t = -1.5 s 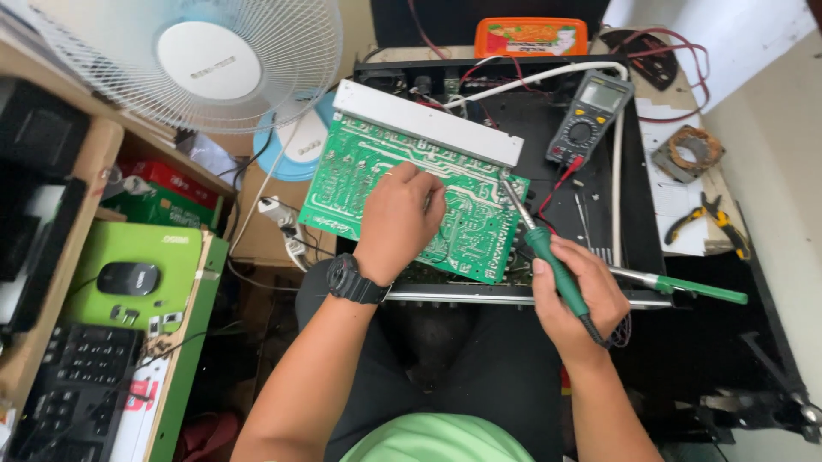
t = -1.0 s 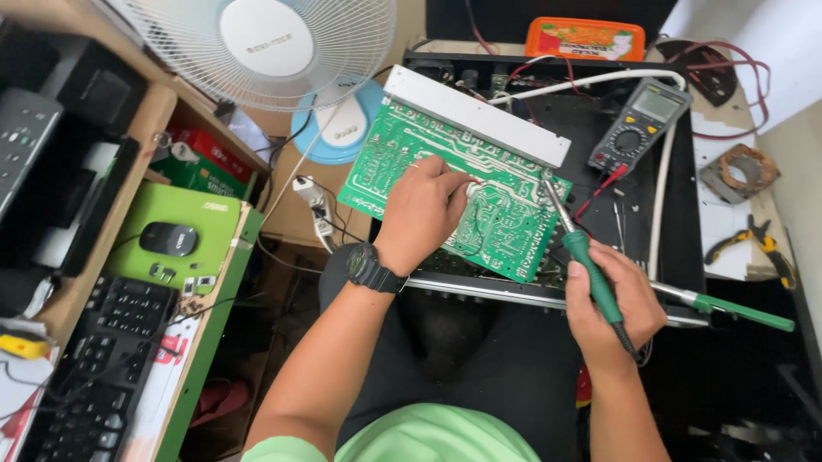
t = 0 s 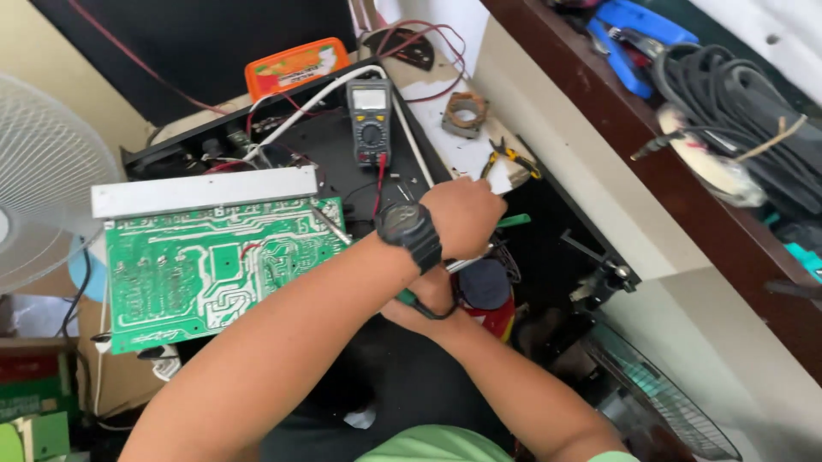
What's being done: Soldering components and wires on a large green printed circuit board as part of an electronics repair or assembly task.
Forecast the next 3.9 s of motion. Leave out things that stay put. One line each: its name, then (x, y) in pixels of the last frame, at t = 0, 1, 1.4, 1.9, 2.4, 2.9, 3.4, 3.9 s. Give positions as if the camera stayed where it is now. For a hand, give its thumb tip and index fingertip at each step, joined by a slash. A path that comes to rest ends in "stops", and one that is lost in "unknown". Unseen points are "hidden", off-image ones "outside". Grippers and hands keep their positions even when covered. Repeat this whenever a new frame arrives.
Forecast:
green-handled soldering iron: (385, 278) (357, 258) stops
green and silver desoldering pump: (495, 225) (162, 182) (178, 175) (192, 188) (200, 188) (219, 194) (220, 194) (222, 202)
left hand: (483, 234)/(478, 222) (134, 184)/(151, 151) (191, 172)/(188, 144) (200, 184)/(194, 162) (215, 182)/(212, 158) (238, 188)/(237, 173) (238, 187)/(236, 175) (241, 195)/(238, 185)
right hand: (382, 265)/(381, 259) (360, 268)/(362, 252) (359, 271)/(361, 254) (359, 271)/(363, 256) (360, 273)/(361, 258) (354, 271)/(355, 259) stops

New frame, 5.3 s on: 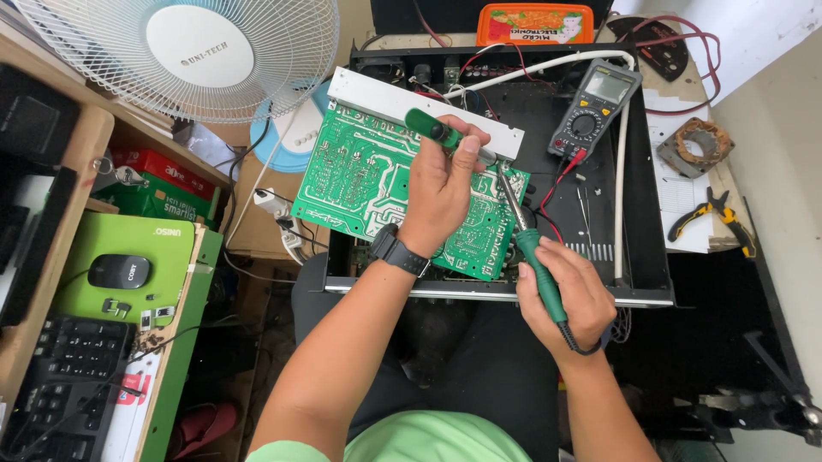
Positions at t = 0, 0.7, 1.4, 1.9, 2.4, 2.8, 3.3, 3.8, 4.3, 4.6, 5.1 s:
green-handled soldering iron: (532, 248) (569, 251) (593, 255) (610, 263) (603, 263) (615, 263) (766, 246) (792, 188) (779, 173) (795, 146) (756, 147)
green and silver desoldering pump: (452, 137) (414, 131) (408, 159) (432, 255) (449, 251) (443, 248) (440, 240) (462, 254) (464, 256) (460, 255) (444, 234)
left hand: (469, 139)/(467, 129) (425, 126)/(428, 111) (350, 121)/(420, 167) (428, 195)/(430, 278) (453, 213)/(459, 268) (440, 216)/(455, 261) (443, 206)/(454, 246) (461, 225)/(495, 254) (466, 230)/(493, 259) (460, 231)/(486, 260) (452, 237)/(479, 206)
right hand: (524, 261)/(534, 249) (574, 265)/(579, 255) (604, 269)/(612, 255) (626, 279)/(636, 265) (617, 279)/(625, 262) (630, 281)/(637, 266) (816, 257)/outside (804, 181)/outside (783, 166)/(819, 157) (760, 145)/outside (692, 177)/(763, 161)

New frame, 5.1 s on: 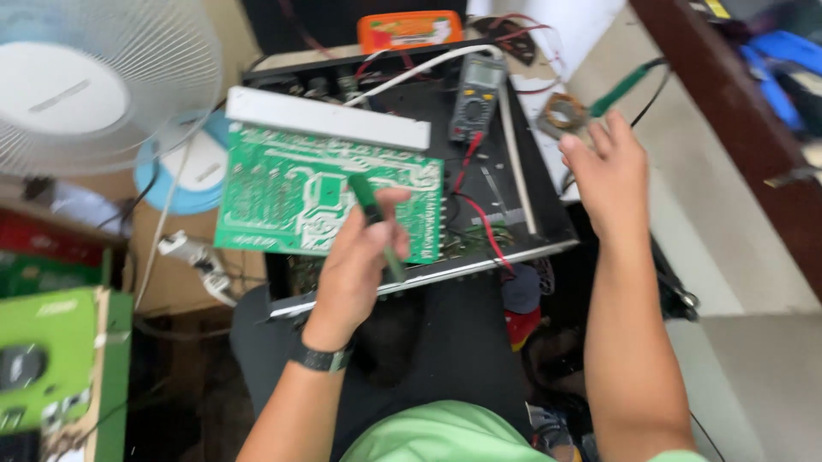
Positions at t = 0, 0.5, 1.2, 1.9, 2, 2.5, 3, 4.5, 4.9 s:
green and silver desoldering pump: (378, 226) (486, 245) (486, 176) (466, 188) stops
thin metal tweezers: (493, 189) (493, 189) hidden hidden hidden (427, 164) (422, 163) stops
left hand: (386, 226)/(403, 194) (493, 241)/(510, 222) (417, 254)/(432, 243) (410, 250)/(422, 244) (406, 248)/(418, 242) (421, 253)/(429, 242) (424, 257)/(429, 246) stops
right hand: (565, 137)/(610, 116) (465, 236)/(457, 212) (483, 186)/(473, 144) (490, 184)/(490, 175) (491, 184)/(492, 173) (439, 171)/(431, 159) (429, 168)/(426, 162) stops

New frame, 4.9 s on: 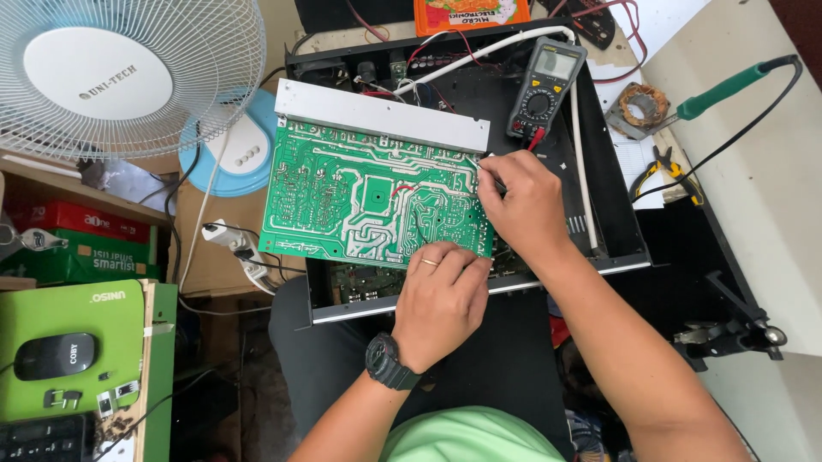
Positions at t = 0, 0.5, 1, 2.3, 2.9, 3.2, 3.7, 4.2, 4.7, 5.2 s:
green-handled soldering iron: (696, 105) (696, 105) (696, 105) (696, 105) (705, 77) (649, 189) (522, 248) (506, 248) stops
thin metal tweezers: (478, 163) (476, 163) (476, 165) (516, 176) (413, 145) (438, 111) (446, 138) stops
left hand: (481, 273)/(488, 262) (480, 272)/(488, 262) (480, 272)/(487, 261) (494, 207)/(502, 180) (453, 148)/(448, 140) (454, 129)/(446, 117) (456, 146)/(461, 143) stops
right hand: (486, 170)/(481, 165) (484, 169)/(481, 163) (480, 172)/(479, 169) (531, 181)/(531, 168) (697, 71)/(712, 65) (660, 206)/(671, 192) (521, 268)/(530, 251) (503, 268)/(508, 255) (497, 265)/(502, 255) (500, 266)/(497, 254)

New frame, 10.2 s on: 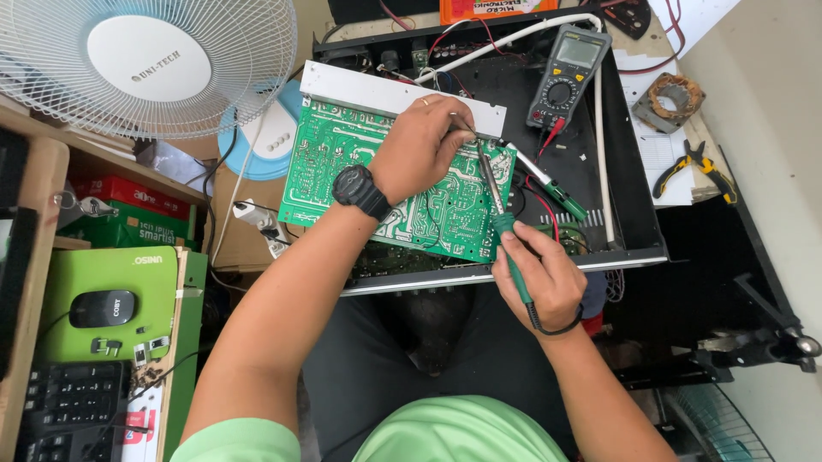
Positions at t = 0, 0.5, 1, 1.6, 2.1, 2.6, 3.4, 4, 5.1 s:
green-handled soldering iron: (505, 230) (515, 226) (515, 226) (512, 228) (523, 230) (520, 230) stops
right hand: (506, 245)/(502, 232) (515, 243)/(515, 226) (516, 242)/(516, 227) (511, 244)/(511, 231) (523, 245)/(526, 232) (520, 244)/(525, 231) (514, 243)/(519, 228) (511, 243)/(511, 230) (516, 244)/(520, 229)

